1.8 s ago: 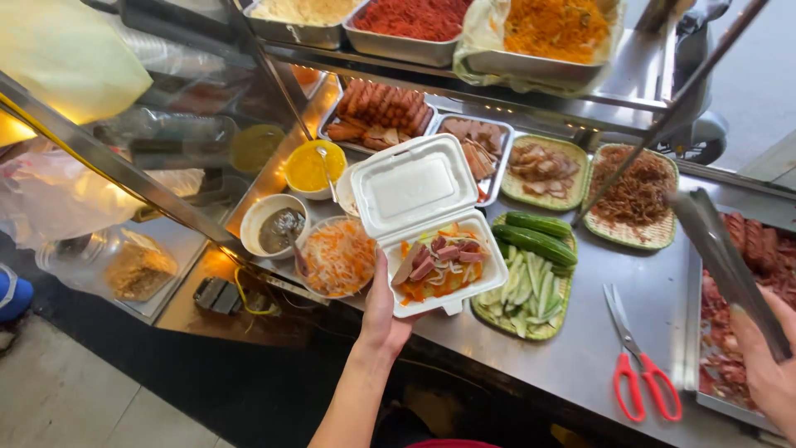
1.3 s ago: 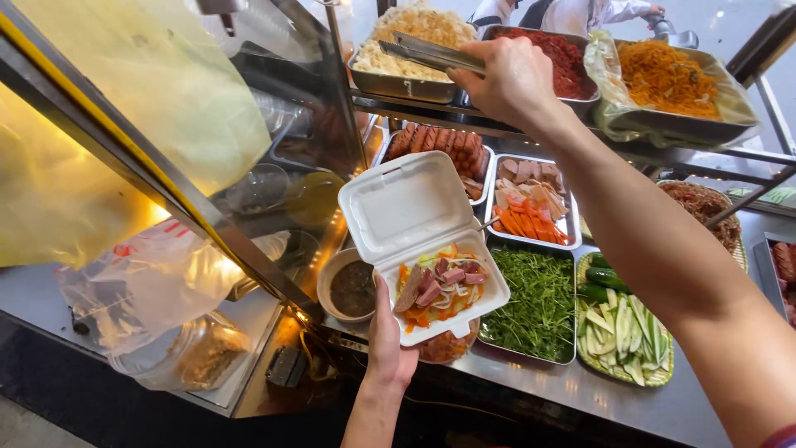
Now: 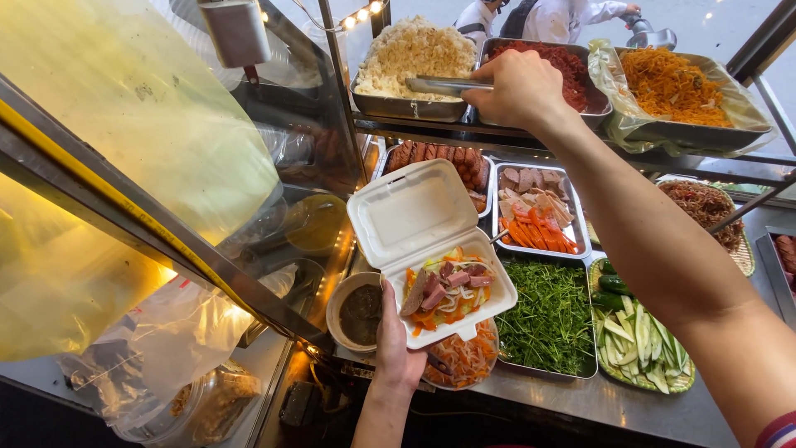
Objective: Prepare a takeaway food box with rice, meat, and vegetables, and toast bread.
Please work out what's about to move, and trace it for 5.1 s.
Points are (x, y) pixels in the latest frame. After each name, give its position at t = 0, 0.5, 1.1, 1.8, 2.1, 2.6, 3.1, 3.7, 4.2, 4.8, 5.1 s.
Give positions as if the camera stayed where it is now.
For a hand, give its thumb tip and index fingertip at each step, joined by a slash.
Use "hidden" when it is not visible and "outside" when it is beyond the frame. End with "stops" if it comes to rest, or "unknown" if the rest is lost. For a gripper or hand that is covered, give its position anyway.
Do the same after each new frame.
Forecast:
white foam takeaway box: (430, 253) (415, 244) (412, 249) (415, 257) (424, 268) (445, 282) (447, 310) (379, 420) outside outside (291, 447)
metal tongs: (460, 86) (519, 104) (535, 301) (540, 317) (536, 345) (544, 373) (591, 365) (549, 349) stops
metal ladle with brown handle: (427, 355) (427, 355) (427, 355) (427, 355) (427, 355) (427, 355) (427, 355) (427, 355) (427, 355) (374, 312) (379, 293)
portion of pale shredded meat floss: (417, 86) (425, 91) (432, 280) (438, 285) (457, 296) (475, 318) (476, 350) outside outside outside outside
left hand: (384, 285)/(413, 266) (377, 282)/(408, 260) (418, 301)/(418, 270) (425, 313)/(421, 281) (409, 308)/(432, 286) (406, 323)/(442, 300) (416, 372)/(438, 334) outside outside outside outside
right hand: (470, 96)/(476, 77) (545, 124)/(543, 100) (582, 335)/(569, 292) (580, 347)/(577, 308) (579, 377)/(571, 335) (582, 412)/(570, 374) (642, 408)/(623, 360) (572, 376)/(577, 353) (421, 396)/(422, 351) (398, 300)/(394, 290) (414, 273)/(410, 270)

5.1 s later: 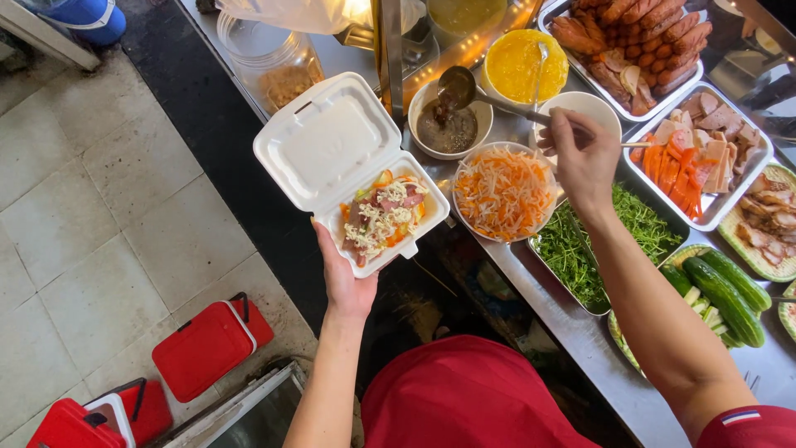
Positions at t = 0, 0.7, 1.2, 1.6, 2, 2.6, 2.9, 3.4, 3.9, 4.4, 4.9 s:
white foam takeaway box: (351, 173) (339, 173) (270, 191) (279, 173) (308, 169) (195, 154) (166, 133) (128, 93) (112, 61) (98, 63) (59, 85)
metal ladle with brown handle: (510, 108) (508, 224) (506, 221) (485, 257) (516, 138) hidden hidden hidden hidden hidden (531, 179)
portion of pale shredded meat floss: (383, 217) (389, 225) (340, 218) (341, 210) (350, 200) (257, 192) (238, 173) (207, 142) (195, 113) (194, 125) (167, 154)
pinch of fried shallots: hidden hidden hidden hidden hidden hidden hidden hidden (270, 27) (121, 85) (180, 145)
left hand: (314, 227)/(344, 197) (321, 225)/(349, 191) (252, 250)/(300, 204) (259, 231)/(305, 189) (278, 228)/(316, 188) (184, 221)/(222, 186) (158, 197)/(204, 171) (126, 146)/(178, 130) (114, 120)/(171, 104) (115, 122)/(174, 105) (66, 154)/(135, 132)
right hand: (555, 117)/(549, 115) (605, 249)/(592, 244) (613, 317)/(614, 299) (575, 337)/(575, 315) (576, 180)/(569, 171) (383, 75)/(379, 51) (318, 45)/(313, 51) (318, 73)/(328, 74) (273, 37)/(262, 21) (126, 84)/(122, 74) (92, 95)/(82, 73)

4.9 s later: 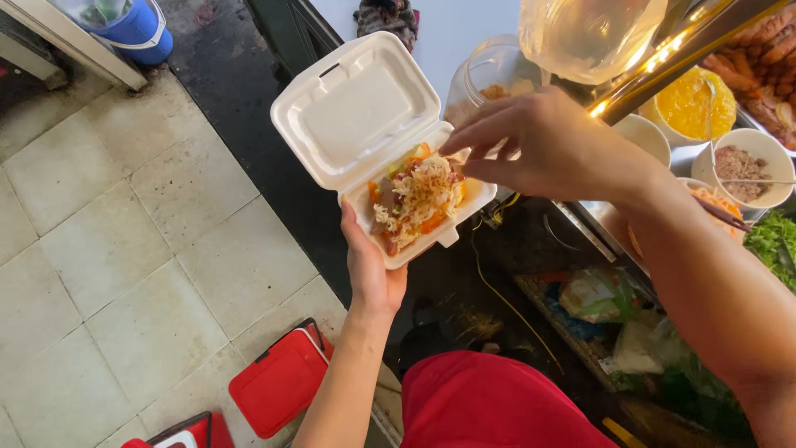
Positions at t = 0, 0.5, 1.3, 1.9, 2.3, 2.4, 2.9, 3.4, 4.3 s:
white foam takeaway box: (381, 149) (695, 300) outside outside outside outside outside hidden hidden
portion of pale shredded meat floss: (417, 199) (640, 343) hidden hidden hidden hidden hidden hidden hidden
pinch of fried shallots: (429, 190) (641, 340) hidden hidden hidden hidden hidden hidden hidden
left hand: (343, 208)/(374, 181) (571, 286)/(603, 276) outside outside outside outside outside outside outside
right hand: (470, 161)/(453, 142) (722, 214)/(677, 202) outside outside outside outside outside outside outside

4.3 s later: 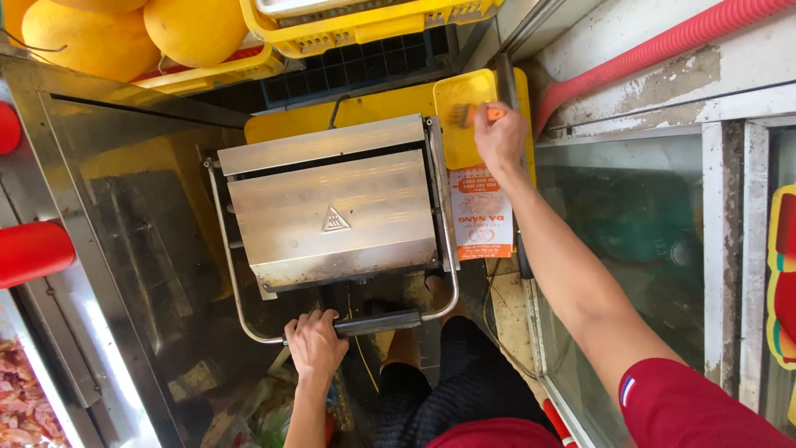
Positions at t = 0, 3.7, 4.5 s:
orange-handled basting brush: (480, 113) (440, 234) (440, 234)
left hand: (333, 338)/(333, 317) (320, 316)/(306, 288) (381, 381)/(400, 295)
right hand: (477, 105)/(477, 113) outside (767, 354)/(749, 250)

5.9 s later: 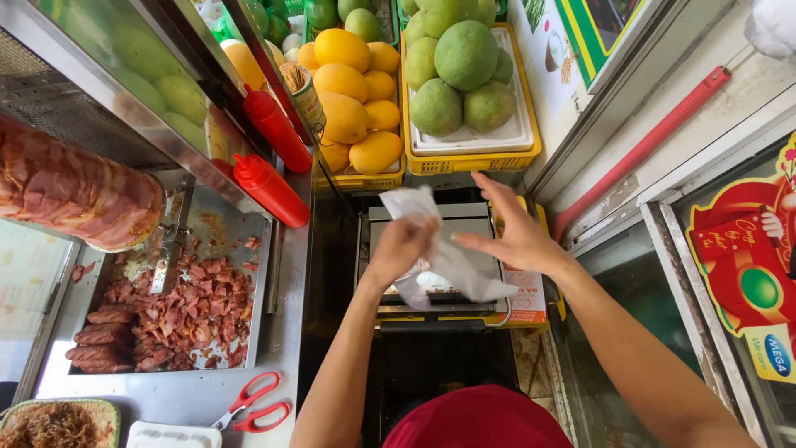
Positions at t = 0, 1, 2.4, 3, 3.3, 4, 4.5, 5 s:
white foam takeaway box: (174, 437) (174, 437) (174, 437) (174, 437) (174, 437) (174, 437) (200, 432) (172, 425)
clear plastic carrier bag: (438, 255) (452, 241) (321, 342) outside outside outside outside outside
left hand: (419, 218)/(426, 224) (413, 240)/(432, 238) (232, 403)/(224, 397) outside outside outside outside outside
right hand: (463, 239)/(475, 189) (498, 178)/(499, 178) (399, 299)/(399, 294) outside outside outside (197, 435)/(218, 396) (177, 409)/(186, 400)

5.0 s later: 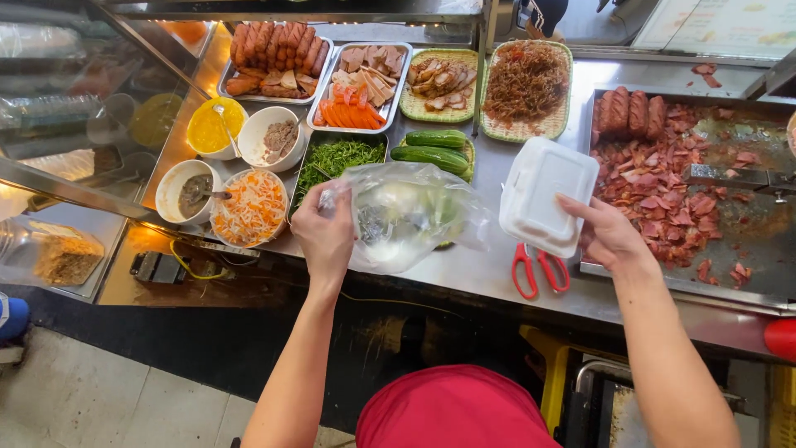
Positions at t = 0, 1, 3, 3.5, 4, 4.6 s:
white foam takeaway box: (547, 195) (492, 168) (513, 173) stops
clear plastic carrier bag: (408, 214) (477, 185) (628, 210) (628, 210) (567, 197) (511, 161)
left hand: (351, 186)/(342, 183) (431, 231)/(456, 222) unknown
right hand: (564, 200)/(555, 195) (481, 200)/(474, 184) unknown

